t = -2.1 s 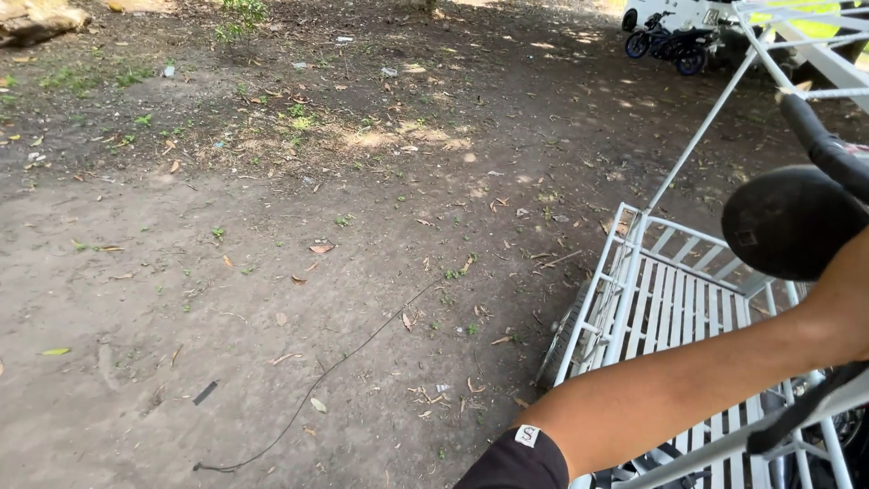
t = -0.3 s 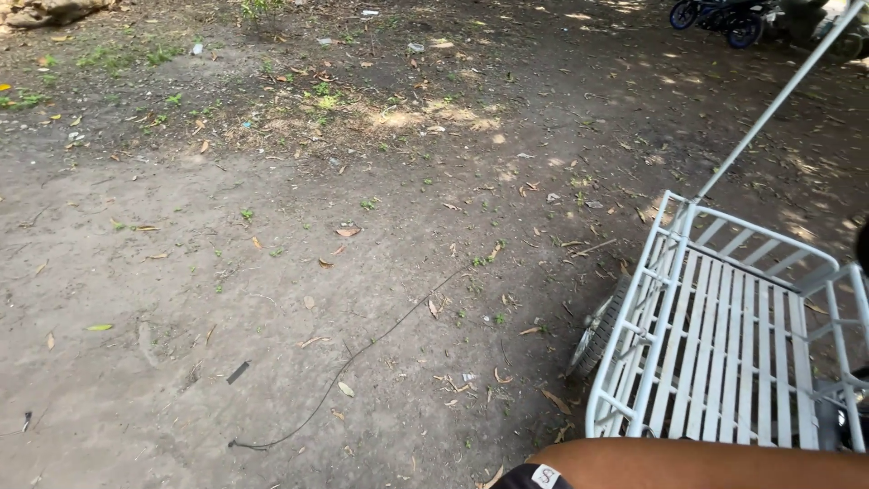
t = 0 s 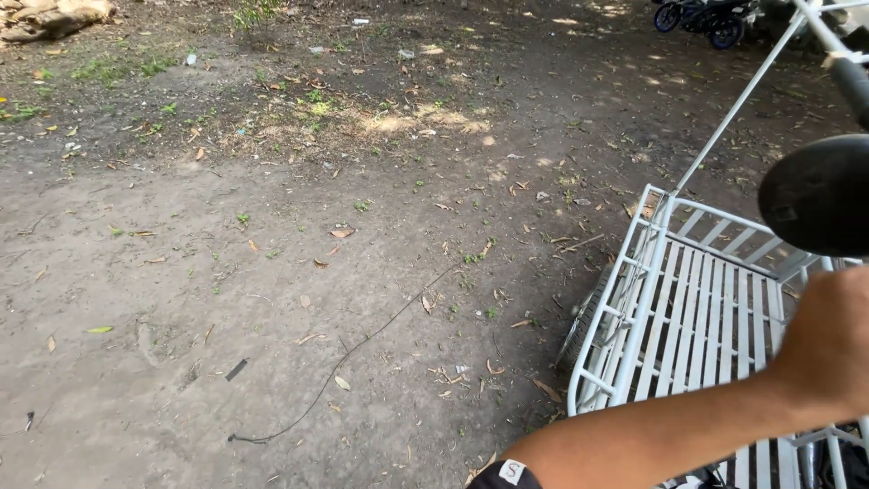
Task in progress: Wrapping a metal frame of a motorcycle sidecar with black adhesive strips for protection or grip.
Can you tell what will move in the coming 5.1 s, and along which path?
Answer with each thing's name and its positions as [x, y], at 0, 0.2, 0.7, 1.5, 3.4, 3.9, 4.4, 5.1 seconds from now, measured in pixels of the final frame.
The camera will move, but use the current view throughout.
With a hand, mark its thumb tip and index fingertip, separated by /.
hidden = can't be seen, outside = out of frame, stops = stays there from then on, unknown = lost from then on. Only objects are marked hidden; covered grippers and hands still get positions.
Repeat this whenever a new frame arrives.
black wrapping strip with white backing: hidden [771, 451] [854, 420] outside outside outside outside outside

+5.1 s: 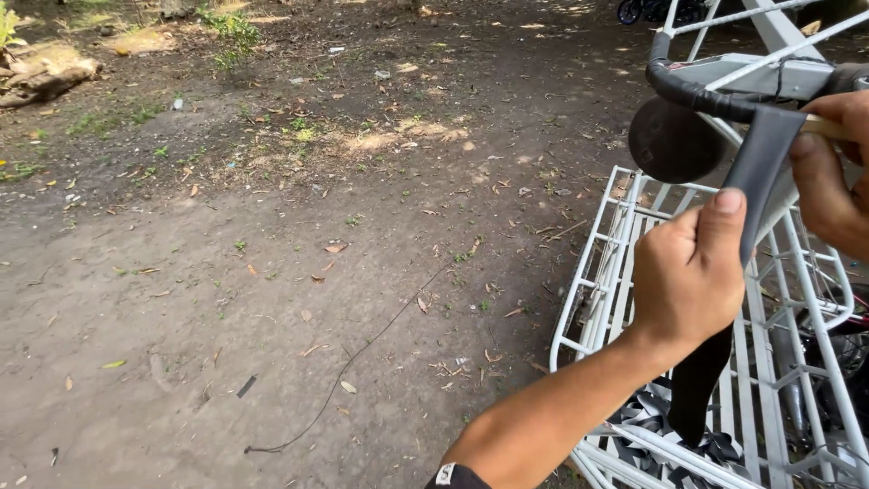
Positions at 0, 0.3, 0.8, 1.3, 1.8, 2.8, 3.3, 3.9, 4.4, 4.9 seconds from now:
black wrapping strip with white backing: [744, 231] [743, 235] [727, 261] [726, 225] [702, 198] [757, 179] [713, 291] [788, 367] [832, 328] [844, 117]
left hand: [731, 206]/[737, 260] [729, 232]/[736, 285] [771, 138]/[761, 185] [767, 104]/[742, 98] [794, 102]/[818, 46] [754, 113]/[744, 182] [774, 163]/[762, 221] [840, 191]/[844, 240] [791, 210]/[825, 258] [818, 136]/[808, 130]
right hand: [795, 133]/[806, 112] [750, 160]/[823, 159] [780, 135]/[830, 152] [808, 115]/[832, 157] [811, 115]/[842, 157] [804, 118]/[810, 112] [816, 153]/[813, 105] [852, 142]/[854, 144] [855, 143]/[857, 161] [851, 146]/[858, 195]

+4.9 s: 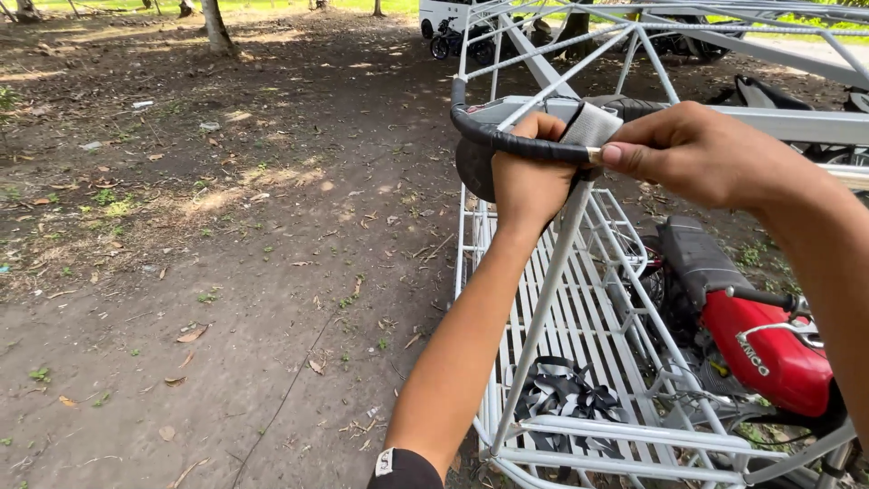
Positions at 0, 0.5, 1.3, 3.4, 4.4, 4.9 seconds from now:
black wrapping strip with white backing: [589, 132] [587, 206] [631, 210] [588, 196] [615, 197] [617, 263]
left hand: [579, 149]/[571, 145] [546, 166]/[527, 165] [544, 201]/[566, 235] [576, 209]/[596, 248] [608, 207]/[637, 248] [610, 184]/[609, 205]
right hand: [599, 156]/[614, 191] [611, 160]/[611, 142] [624, 168]/[631, 173] [810, 428]/[810, 416] [644, 153]/[649, 153] [618, 162]/[642, 153]

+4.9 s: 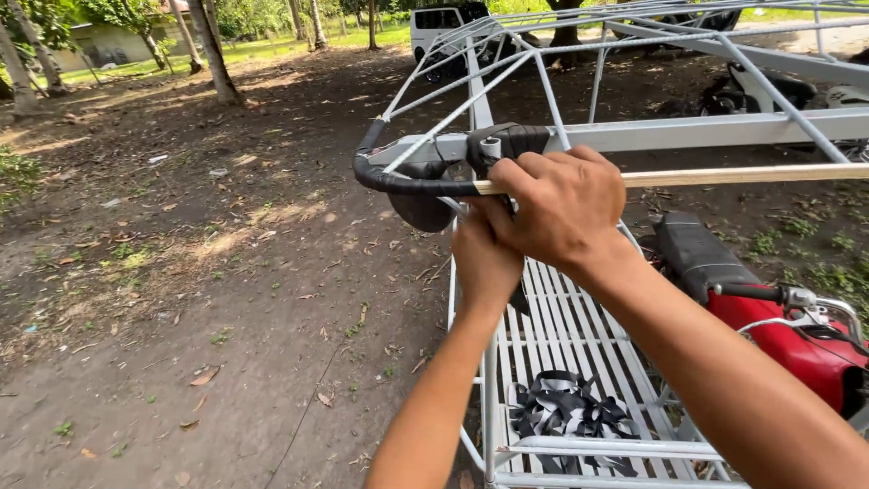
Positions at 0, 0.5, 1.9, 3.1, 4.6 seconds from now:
black wrapping strip with white backing: [517, 292] [479, 247] [466, 270] [490, 235] [509, 245]
left hand: [499, 214]/[505, 234] [468, 158]/[445, 154] [464, 212]/[461, 212] [482, 206]/[493, 230] [504, 222]/[510, 263]
right hand: [491, 194]/[505, 185] [502, 175]/[514, 190] [493, 174]/[499, 185] [492, 195]/[507, 181] [527, 197]/[503, 172]

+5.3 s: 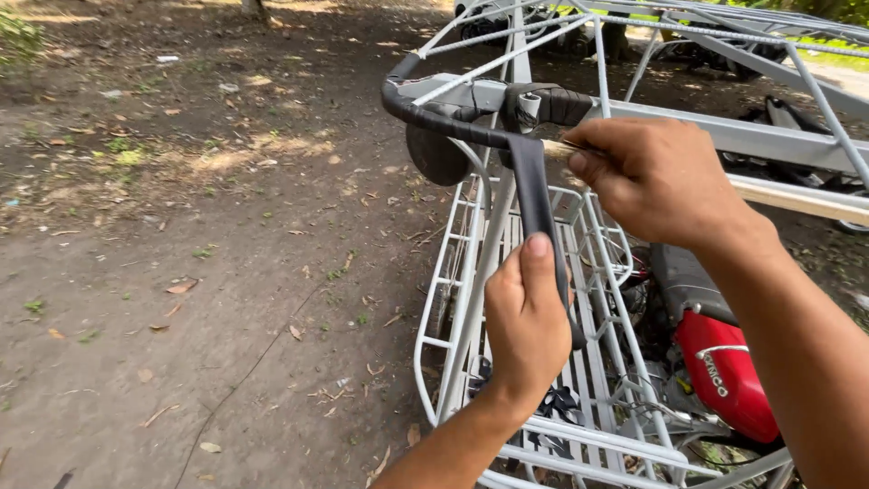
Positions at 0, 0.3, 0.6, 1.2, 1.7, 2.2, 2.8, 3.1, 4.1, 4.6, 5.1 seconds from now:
black wrapping strip with white backing: [539, 224] [562, 188] [559, 155] [548, 125] [530, 93] [542, 193] [543, 201] [555, 175] [557, 167] stops
left hand: [536, 241]/[568, 280] [548, 164]/[555, 213] [561, 163]/[576, 169] [594, 149]/[608, 171] [551, 183]/[552, 184] [535, 136]/[530, 167] [537, 227]/[566, 272] [566, 179]/[575, 200] [476, 128]/[539, 173] [564, 183]/[584, 215] [567, 210]/[586, 228]
right hand: [576, 160]/[564, 149] [574, 162]/[563, 164] [569, 158]/[555, 163] [572, 147]/[553, 131] [571, 152]/[549, 130] [587, 159]/[549, 140] [576, 155]/[595, 153] [552, 178]/[581, 159] [588, 156]/[559, 132] [598, 152]/[588, 131] [550, 185]/[585, 146]

